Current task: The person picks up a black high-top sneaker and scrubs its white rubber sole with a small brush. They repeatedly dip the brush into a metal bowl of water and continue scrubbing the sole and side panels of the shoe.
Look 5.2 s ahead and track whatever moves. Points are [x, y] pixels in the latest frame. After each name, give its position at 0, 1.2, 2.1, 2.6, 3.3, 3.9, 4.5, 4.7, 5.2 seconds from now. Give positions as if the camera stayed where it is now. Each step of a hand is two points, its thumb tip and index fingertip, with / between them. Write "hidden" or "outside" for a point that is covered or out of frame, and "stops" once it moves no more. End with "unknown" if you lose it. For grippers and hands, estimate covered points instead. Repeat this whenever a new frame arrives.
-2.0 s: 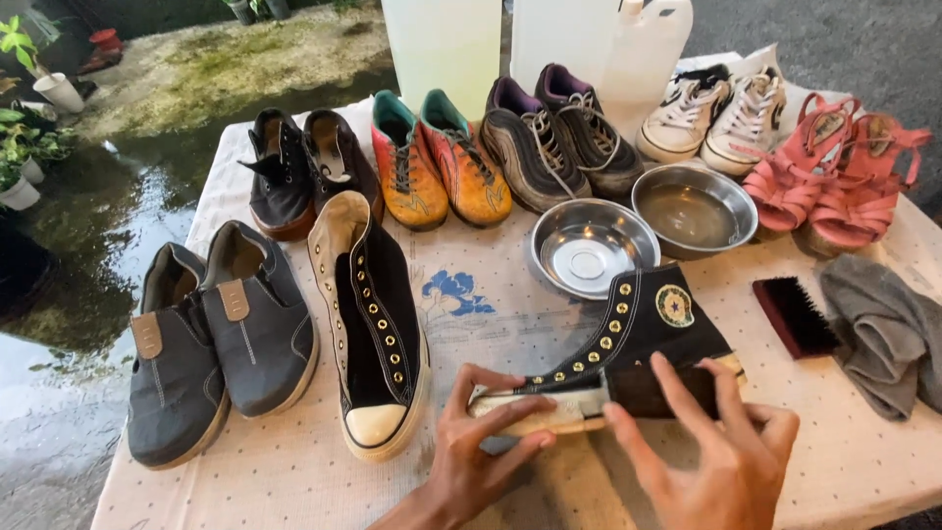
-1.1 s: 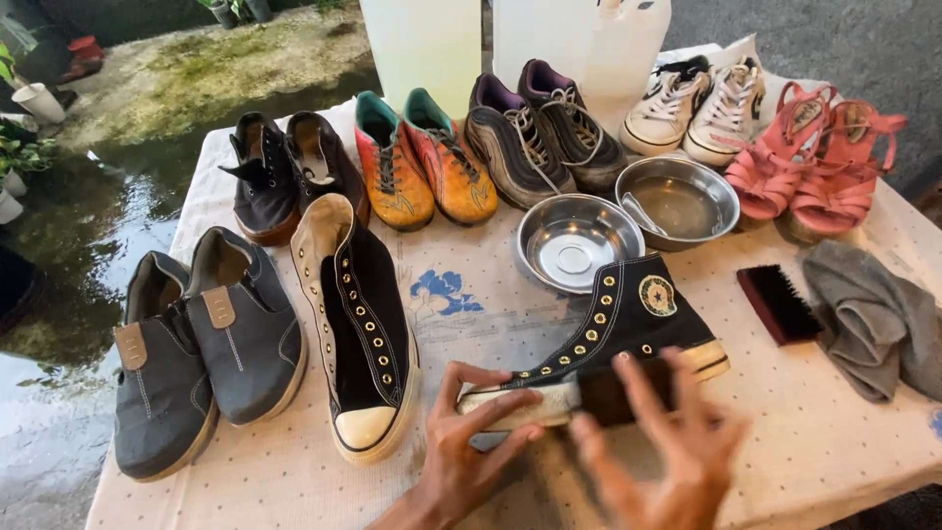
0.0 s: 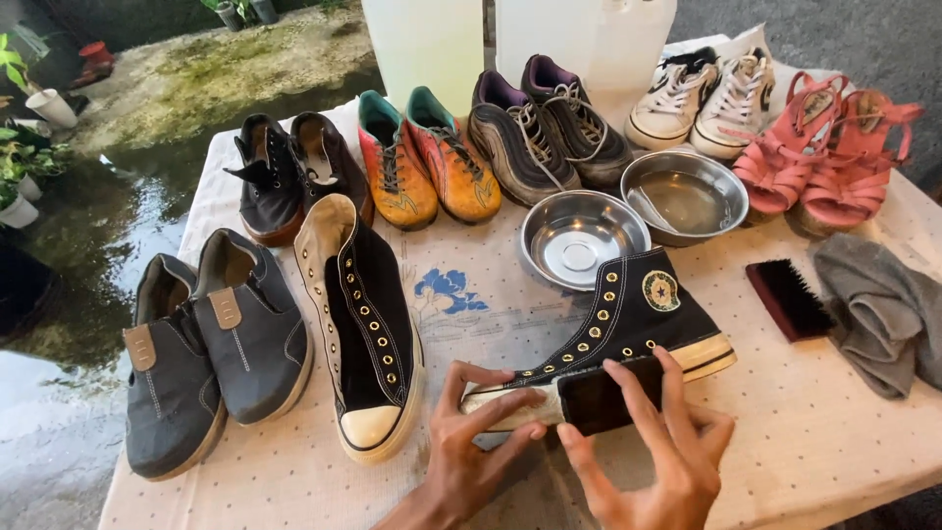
small dark scrubbing brush: [612, 396] [659, 382] [625, 389] [649, 374] [639, 386] [649, 388] [626, 402] [636, 397] [646, 396]
right hand: [578, 411]/[627, 357] [589, 409]/[646, 363] [574, 407]/[634, 357] [584, 400]/[636, 348] [597, 401]/[650, 354] [608, 403]/[658, 360] [592, 417]/[639, 367] stops

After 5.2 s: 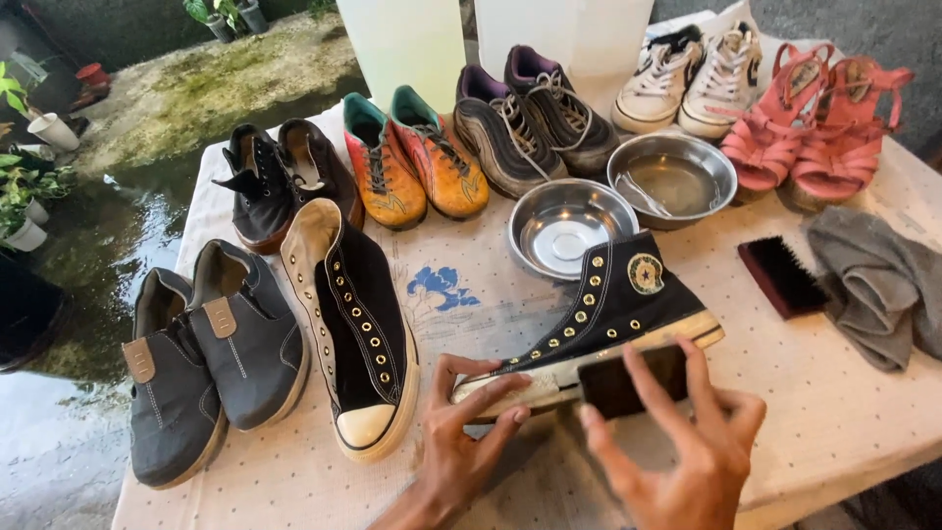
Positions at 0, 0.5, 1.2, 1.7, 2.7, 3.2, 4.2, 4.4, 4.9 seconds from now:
small dark scrubbing brush: [633, 380] [634, 362] [608, 374] [639, 372] [626, 381] [607, 384] [628, 362] [630, 363] [610, 374]
right hand: [580, 410]/[622, 354] [581, 403]/[615, 338] [572, 403]/[609, 337] [585, 404]/[623, 339] [584, 416]/[609, 343] [573, 411]/[600, 342] [569, 396]/[610, 339] [570, 398]/[609, 340] [576, 394]/[617, 337]

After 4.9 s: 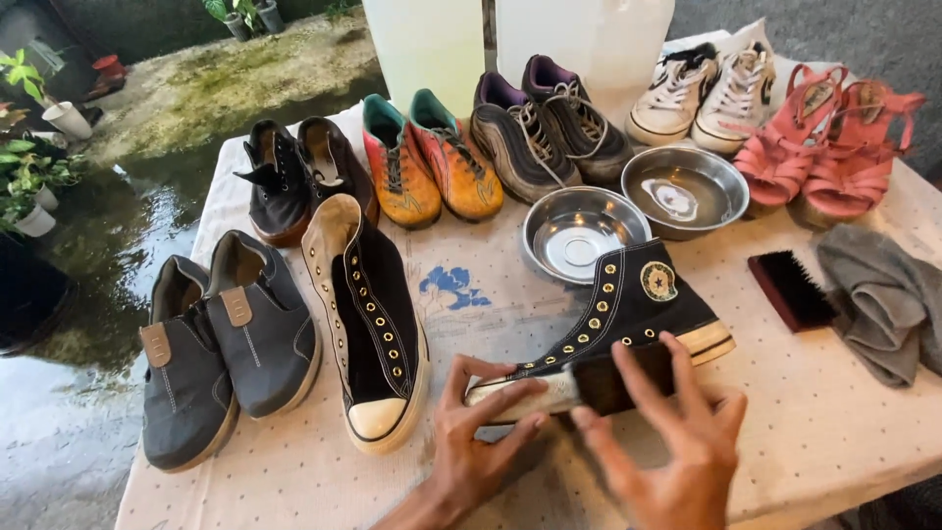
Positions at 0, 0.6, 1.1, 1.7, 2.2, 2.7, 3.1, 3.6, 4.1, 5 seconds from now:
small dark scrubbing brush: [626, 377] [634, 377] [667, 355] [675, 370] [671, 375] [652, 378] [684, 365] [685, 360] stops
right hand: [591, 395]/[634, 340] [602, 393]/[645, 342] [623, 388]/[663, 332] [638, 394]/[661, 338] [634, 402]/[658, 339] [614, 410]/[648, 338] [622, 399]/[660, 335] [632, 403]/[660, 330] [636, 401]/[645, 326] [629, 386]/[666, 325]

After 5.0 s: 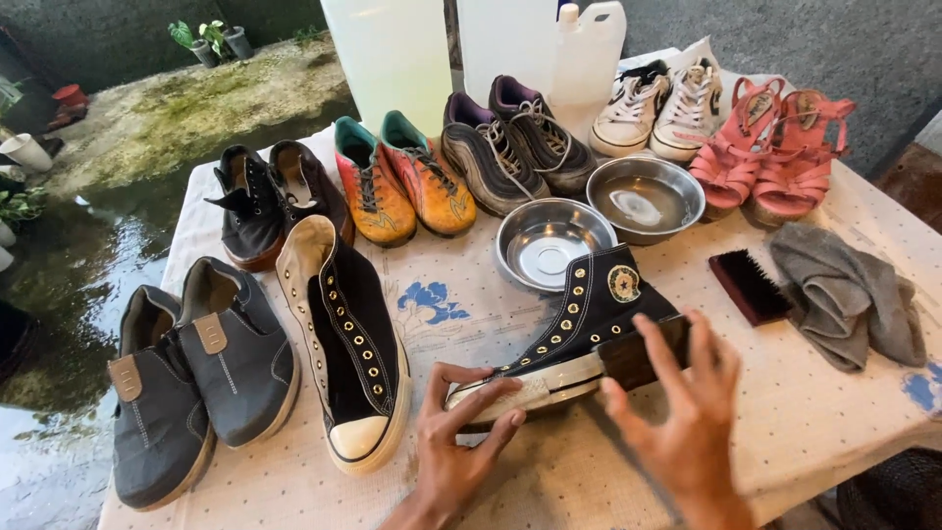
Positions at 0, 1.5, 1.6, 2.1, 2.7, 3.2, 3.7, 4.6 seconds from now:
black high-top sneaker: [586, 331] [585, 335] [584, 333] [577, 335] [570, 330] [566, 328] [572, 334] [578, 323]
small dark scrubbing brush: [646, 352] [610, 373] [637, 357] [613, 373] [585, 388] [624, 360] [625, 374] [661, 345]
left hand: [521, 414]/[516, 385] [524, 413]/[520, 384] [525, 414]/[520, 385] [525, 413]/[517, 385] [522, 411]/[517, 381] [519, 410]/[515, 379] [519, 410]/[517, 380] [508, 397]/[514, 371]
right hand: [601, 383]/[632, 322] [579, 396]/[587, 343] [588, 391]/[596, 339] [582, 402]/[592, 345] [566, 414]/[574, 353] [580, 389]/[588, 333] [605, 388]/[606, 332] [619, 370]/[625, 313]

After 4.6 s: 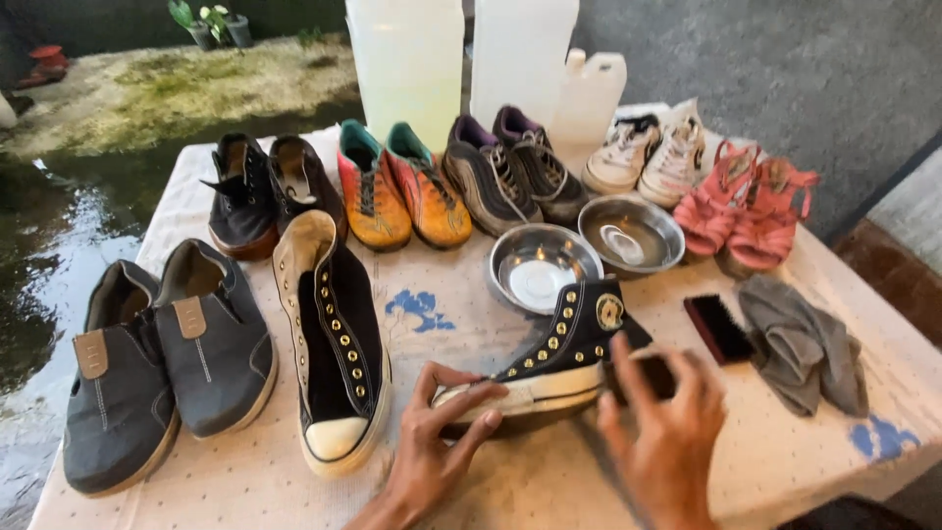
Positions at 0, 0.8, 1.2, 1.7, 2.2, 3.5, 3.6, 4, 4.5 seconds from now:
small dark scrubbing brush: [645, 377] [635, 381] [635, 385] [649, 386] [662, 384] [648, 396] [630, 407] [611, 385] [619, 381]
right hand: [602, 397]/[613, 343] [600, 399]/[605, 346] [604, 402]/[605, 353] [605, 401]/[607, 353] [607, 403]/[609, 355] [607, 406]/[610, 358] [601, 414]/[606, 365] [587, 398]/[600, 350] [588, 397]/[611, 355]

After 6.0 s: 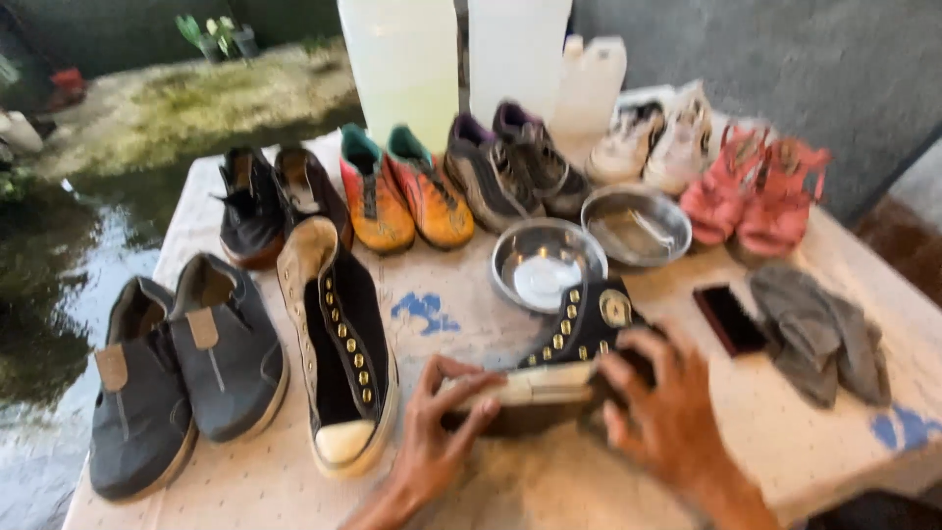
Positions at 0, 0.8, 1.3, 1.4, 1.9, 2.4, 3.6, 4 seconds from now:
small dark scrubbing brush: [630, 368] [640, 356] [635, 371] [640, 366] [598, 382] [586, 382] [661, 354] [633, 371]
right hand: [610, 401]/[606, 351] [595, 382]/[606, 334] [590, 387]/[603, 334] [587, 386]/[603, 334] [567, 393]/[579, 335] [553, 399]/[559, 339] [606, 378]/[612, 322] [593, 383]/[602, 333]

